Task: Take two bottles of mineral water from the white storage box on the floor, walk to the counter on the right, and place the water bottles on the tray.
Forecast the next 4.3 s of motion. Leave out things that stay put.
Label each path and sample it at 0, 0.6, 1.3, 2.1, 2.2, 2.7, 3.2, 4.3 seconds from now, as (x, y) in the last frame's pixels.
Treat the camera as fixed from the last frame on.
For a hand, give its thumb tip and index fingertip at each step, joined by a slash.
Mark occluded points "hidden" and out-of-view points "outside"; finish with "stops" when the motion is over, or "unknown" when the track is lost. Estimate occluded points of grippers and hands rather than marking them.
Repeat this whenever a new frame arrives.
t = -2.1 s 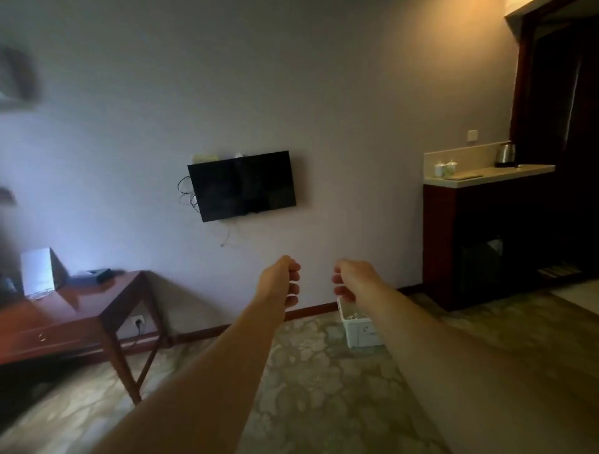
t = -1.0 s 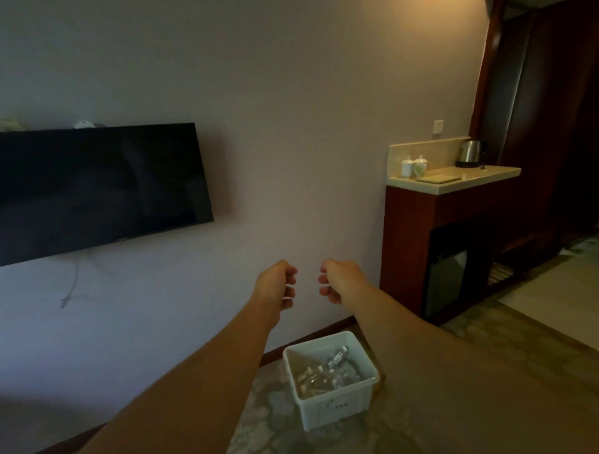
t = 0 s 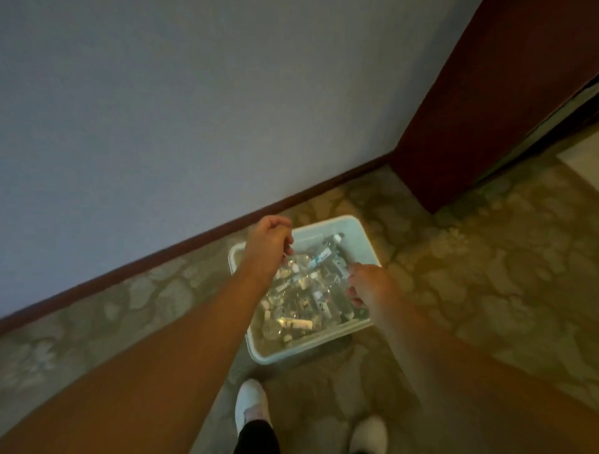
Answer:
clear water bottle with white cap: hidden (302, 318) (295, 278) hidden hidden hidden hidden outside
clear water bottle with white cap: hidden (338, 292) (333, 277) hidden hidden hidden hidden outside
left hand: (283, 235)/(293, 228) (312, 307)/(308, 316) (309, 275)/(300, 273) unknown
right hand: (350, 270)/(347, 277) (341, 274)/(336, 293) (336, 267)/(321, 274) unknown

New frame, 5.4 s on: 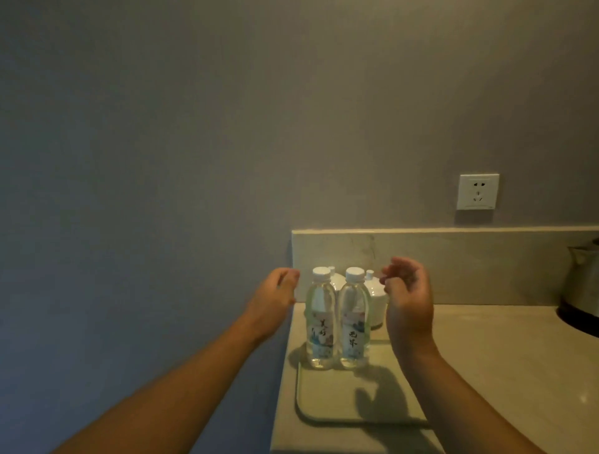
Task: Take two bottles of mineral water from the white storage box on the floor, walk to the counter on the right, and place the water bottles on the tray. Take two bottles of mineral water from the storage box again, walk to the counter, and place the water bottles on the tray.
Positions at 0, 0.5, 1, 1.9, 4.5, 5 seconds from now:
left hand: (299, 268)/(300, 276) (8, 331)/(28, 340) outside outside unknown
right hand: (386, 280)/(388, 260) (95, 336)/(83, 350) outside outside unknown

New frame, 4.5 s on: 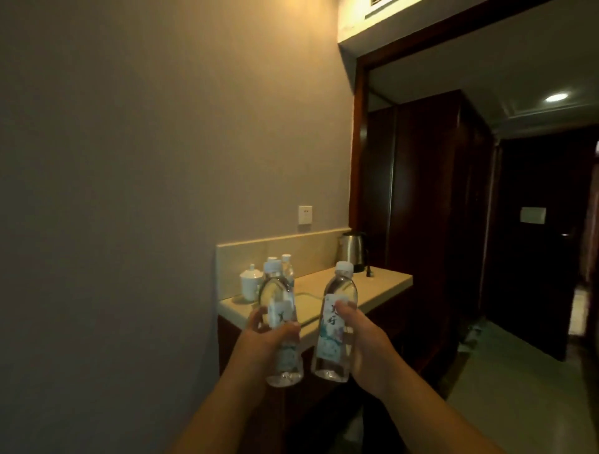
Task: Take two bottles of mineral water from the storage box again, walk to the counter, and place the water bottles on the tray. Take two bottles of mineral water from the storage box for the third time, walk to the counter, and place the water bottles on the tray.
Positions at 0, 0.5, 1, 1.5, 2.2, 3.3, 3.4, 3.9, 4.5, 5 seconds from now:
clear water bottle with white cap: hidden (294, 268) (283, 290) (287, 292) (283, 295) hidden hidden hidden hidden hidden
clear water bottle with white cap: hidden (337, 272) (311, 275) (307, 276) (302, 279) hidden hidden hidden hidden hidden

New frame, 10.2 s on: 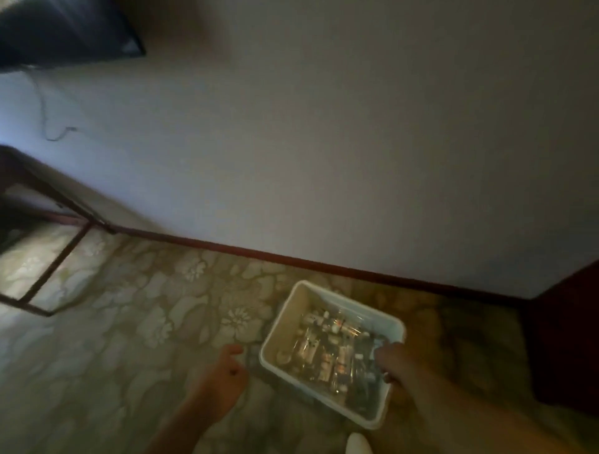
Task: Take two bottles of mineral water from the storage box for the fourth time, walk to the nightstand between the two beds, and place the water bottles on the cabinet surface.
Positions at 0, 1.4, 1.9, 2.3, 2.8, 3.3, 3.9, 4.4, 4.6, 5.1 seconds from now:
clear water bottle with white cap: hidden (317, 318) (326, 325) (361, 322) hidden hidden hidden hidden hidden hidden
clear water bottle with white cap: hidden (360, 365) (377, 359) (447, 425) hidden hidden hidden hidden hidden hidden
left hand: (238, 371)/(240, 354) (318, 327)/(321, 312) (330, 336)/(335, 321) (372, 321)/(373, 342) unknown
right hand: (375, 353)/(379, 363) (351, 358)/(352, 364) (383, 346)/(372, 348) (484, 421)/(438, 393) unknown

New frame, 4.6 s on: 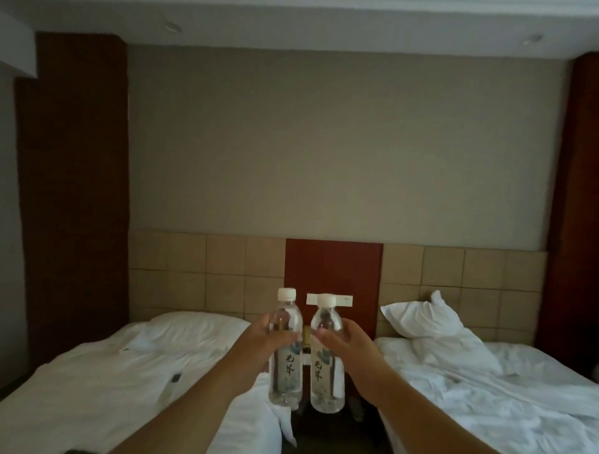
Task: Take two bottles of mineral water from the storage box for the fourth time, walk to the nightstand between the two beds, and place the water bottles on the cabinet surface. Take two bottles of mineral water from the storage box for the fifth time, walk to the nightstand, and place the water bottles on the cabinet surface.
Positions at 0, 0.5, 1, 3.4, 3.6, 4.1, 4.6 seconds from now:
clear water bottle with white cap: (285, 348) (328, 297) (332, 278) hidden hidden hidden hidden
clear water bottle with white cap: (327, 354) (359, 298) (352, 277) hidden hidden hidden hidden
left hand: (300, 333)/(297, 316) (334, 289)/(329, 285) (337, 274)/(331, 267) (259, 244)/(259, 243) (247, 229)/(246, 228) (342, 267)/(338, 267) unknown
right hand: (315, 329)/(317, 323) (351, 284)/(352, 285) (347, 274)/(349, 270) (269, 245)/(270, 249) (246, 230)/(247, 235) (303, 279)/(314, 301) unknown

